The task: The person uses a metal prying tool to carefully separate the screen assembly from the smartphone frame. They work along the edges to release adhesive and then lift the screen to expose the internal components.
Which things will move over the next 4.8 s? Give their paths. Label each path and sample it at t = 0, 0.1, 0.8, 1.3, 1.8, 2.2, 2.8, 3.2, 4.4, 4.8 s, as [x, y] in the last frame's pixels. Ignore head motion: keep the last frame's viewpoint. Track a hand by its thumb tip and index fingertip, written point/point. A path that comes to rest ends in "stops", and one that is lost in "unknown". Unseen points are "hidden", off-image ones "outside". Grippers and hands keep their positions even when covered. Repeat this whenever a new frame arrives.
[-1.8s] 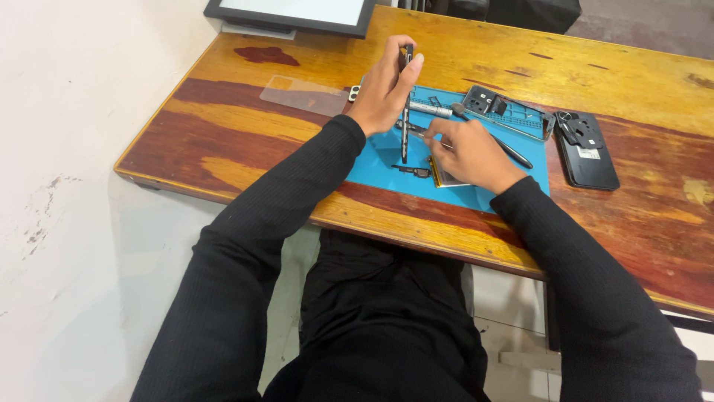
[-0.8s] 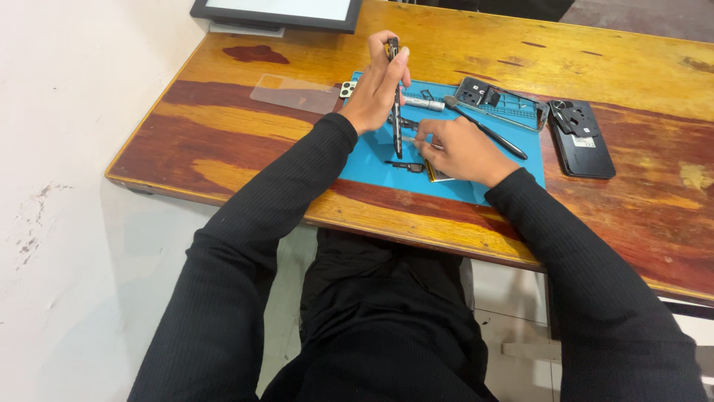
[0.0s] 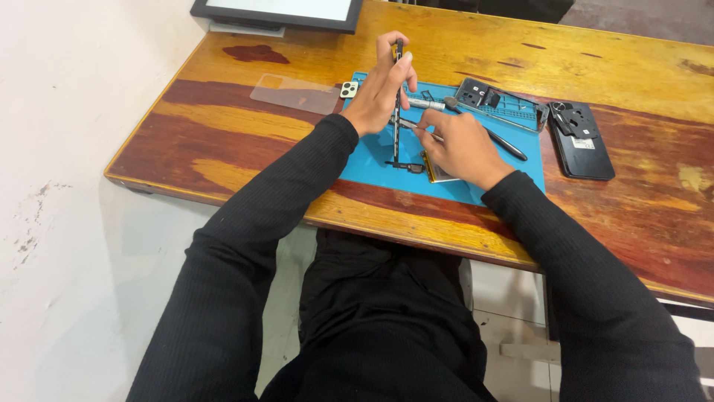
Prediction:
thin metal prying tool: [422, 130] [420, 127] [419, 135] [422, 122] [438, 107] [426, 118] [442, 81] [441, 84] [443, 83] [436, 87]
left hand: [401, 60]/[405, 42] [401, 59]/[406, 42] [395, 52]/[399, 44] [408, 61]/[414, 42] [423, 78]/[432, 52] [406, 54]/[425, 40] [413, 74]/[443, 47] [414, 73]/[443, 48] [414, 73]/[443, 47] [407, 71]/[441, 48]
right hand: [417, 133]/[422, 133] [416, 130]/[421, 130] [415, 138]/[420, 139] [420, 125]/[424, 121] [432, 106]/[436, 104] [421, 121]/[428, 117] [442, 95]/[440, 75] [441, 95]/[439, 75] [442, 94]/[440, 75] [436, 98]/[433, 77]

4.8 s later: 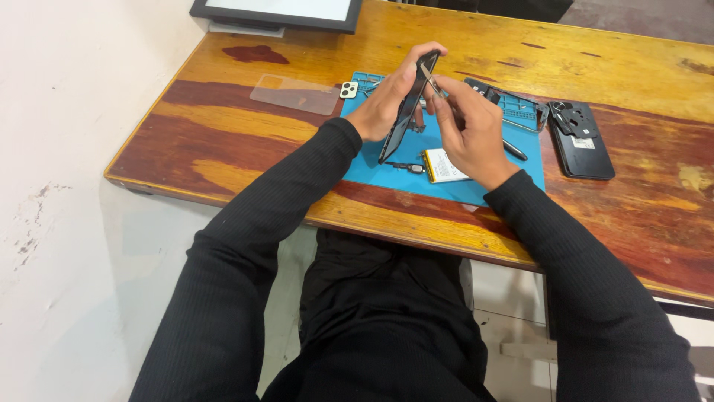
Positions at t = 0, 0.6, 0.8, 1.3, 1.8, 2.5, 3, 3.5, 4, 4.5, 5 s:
black and silver phone frame: [408, 107] [407, 107] [405, 106] [403, 101] [398, 97] [408, 106] stops
thin metal prying tool: [436, 86] [432, 93] [428, 96] [420, 104] [412, 121] [441, 82] [441, 82] [442, 82] [442, 81] [439, 83] [434, 91]
left hand: [407, 71]/[441, 47] [405, 70]/[439, 47] [402, 66]/[437, 45] [397, 58]/[432, 42] [387, 48]/[424, 40] [408, 68]/[444, 46] stops
right hand: [436, 98]/[433, 77] [431, 103]/[428, 86] [429, 106]/[425, 87] [423, 117]/[418, 99] [412, 131]/[407, 115] [441, 94]/[439, 73] [441, 94]/[439, 74] [440, 94]/[439, 75] [441, 94]/[440, 75] [438, 95]/[438, 77] [433, 100]/[432, 86]

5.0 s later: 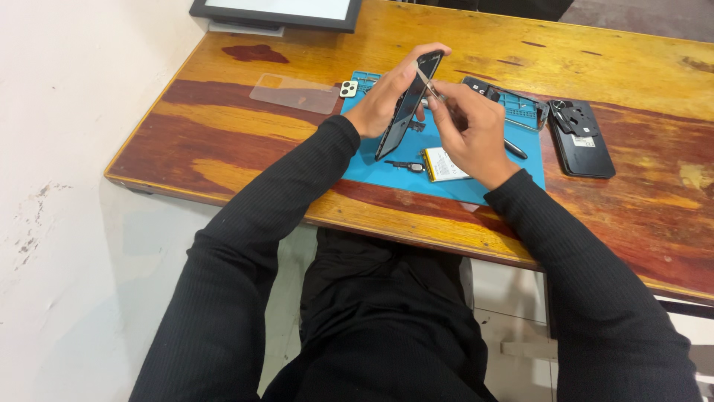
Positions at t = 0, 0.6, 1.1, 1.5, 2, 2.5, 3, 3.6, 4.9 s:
black and silver phone frame: [408, 105] [406, 104] [407, 106] [410, 109] [411, 110] [413, 109] [411, 109] [406, 104] [402, 86]
thin metal prying tool: [433, 90] [417, 108] [428, 91] [441, 86] [442, 85] [442, 86] [432, 90] [412, 110] [405, 121]
left hand: [410, 71]/[443, 49] [402, 64]/[441, 46] [407, 70]/[442, 48] [413, 76]/[448, 51] [417, 77]/[449, 52] [419, 78]/[450, 54] [418, 78]/[447, 50] [405, 69]/[438, 45] [383, 59]/[414, 20]
right hand: [432, 100]/[430, 85] [417, 119]/[416, 109] [430, 101]/[423, 111] [447, 94]/[435, 112] [446, 91]/[435, 110] [445, 94]/[435, 110] [436, 101]/[424, 115] [416, 119]/[409, 125] [407, 127]/[404, 136]

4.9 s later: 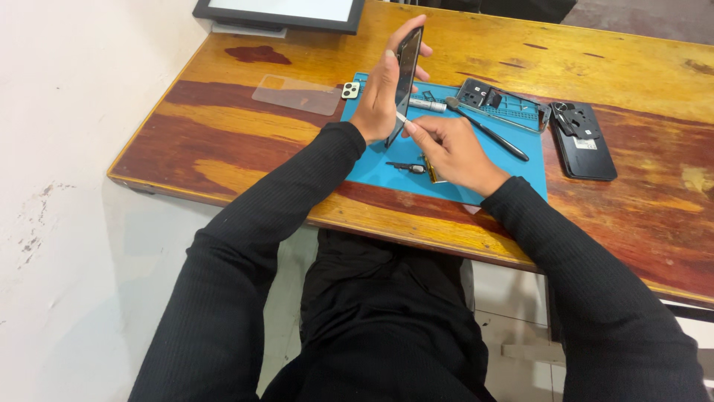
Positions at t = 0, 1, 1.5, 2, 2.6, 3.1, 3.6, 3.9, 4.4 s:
thin metal prying tool: [407, 123] [403, 151] [402, 152] [402, 143] [418, 131] [418, 140] [395, 140] [410, 141] [399, 143]
left hand: [386, 61]/[418, 21] [373, 48]/[406, 18] [375, 46]/[410, 24] [376, 41]/[418, 26] [379, 41]/[425, 54] [396, 59]/[434, 102] stops
right hand: [409, 129]/[406, 138] [399, 155]/[406, 161] [401, 158]/[404, 157] [403, 153]/[406, 142] [424, 138]/[433, 135] [425, 145]/[428, 140] [398, 146]/[408, 143] [413, 144]/[418, 139] [403, 144]/[408, 139]

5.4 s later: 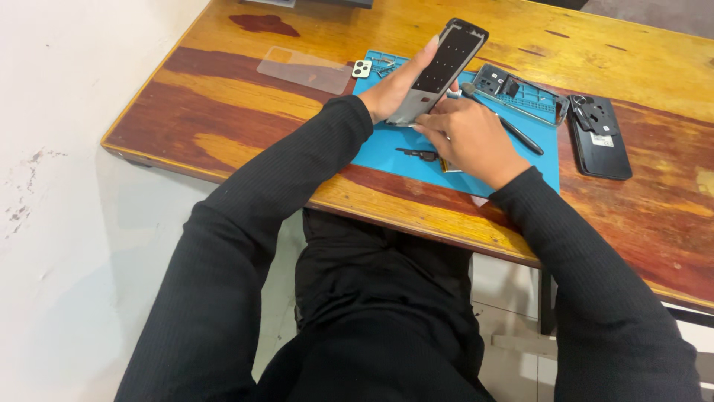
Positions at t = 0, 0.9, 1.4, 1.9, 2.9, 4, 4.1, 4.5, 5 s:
left hand: [428, 49]/[453, 86] [428, 53]/[453, 87] [422, 49]/[452, 85] [424, 50]/[455, 85] [418, 44]/[453, 78] [416, 48]/[451, 75] [418, 45]/[450, 82] [419, 38]/[449, 69] [423, 48]/[450, 86]
right hand: [419, 130]/[419, 121] [416, 134]/[416, 125] [411, 134]/[411, 125] [409, 131]/[418, 129] [405, 131]/[418, 134] [413, 131]/[421, 129] [416, 132]/[423, 128] [411, 127]/[417, 122] [416, 130]/[421, 126]

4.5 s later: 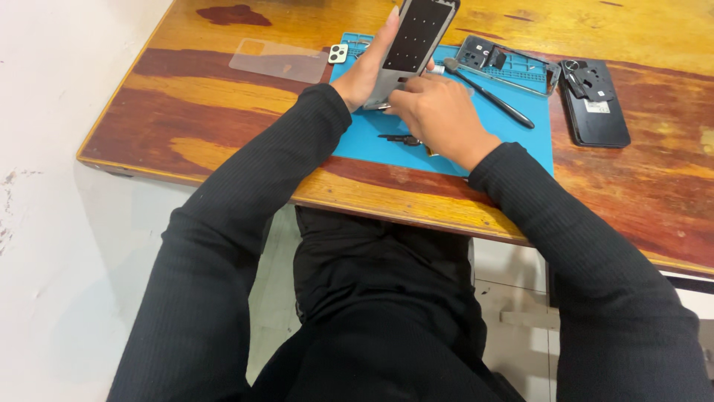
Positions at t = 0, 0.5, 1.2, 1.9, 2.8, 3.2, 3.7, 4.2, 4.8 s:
thin metal prying tool: [386, 107] [391, 110] [387, 110] [396, 108] [386, 107] [388, 104] [413, 106] [419, 96] [413, 91]
left hand: [391, 15]/[429, 45] [396, 25]/[432, 63] [390, 25]/[431, 56] [391, 22]/[431, 57] [387, 23]/[429, 61] [378, 8]/[424, 42] [381, 11]/[425, 60] [386, 10]/[423, 64] [386, 18]/[423, 64]
right hand: [393, 111]/[399, 105] [398, 114]/[404, 109] [393, 115]/[399, 108] [403, 114]/[409, 104] [404, 115]/[392, 106] [404, 116]/[395, 107] [431, 108]/[420, 105] [443, 102]/[427, 102] [435, 99]/[418, 99]

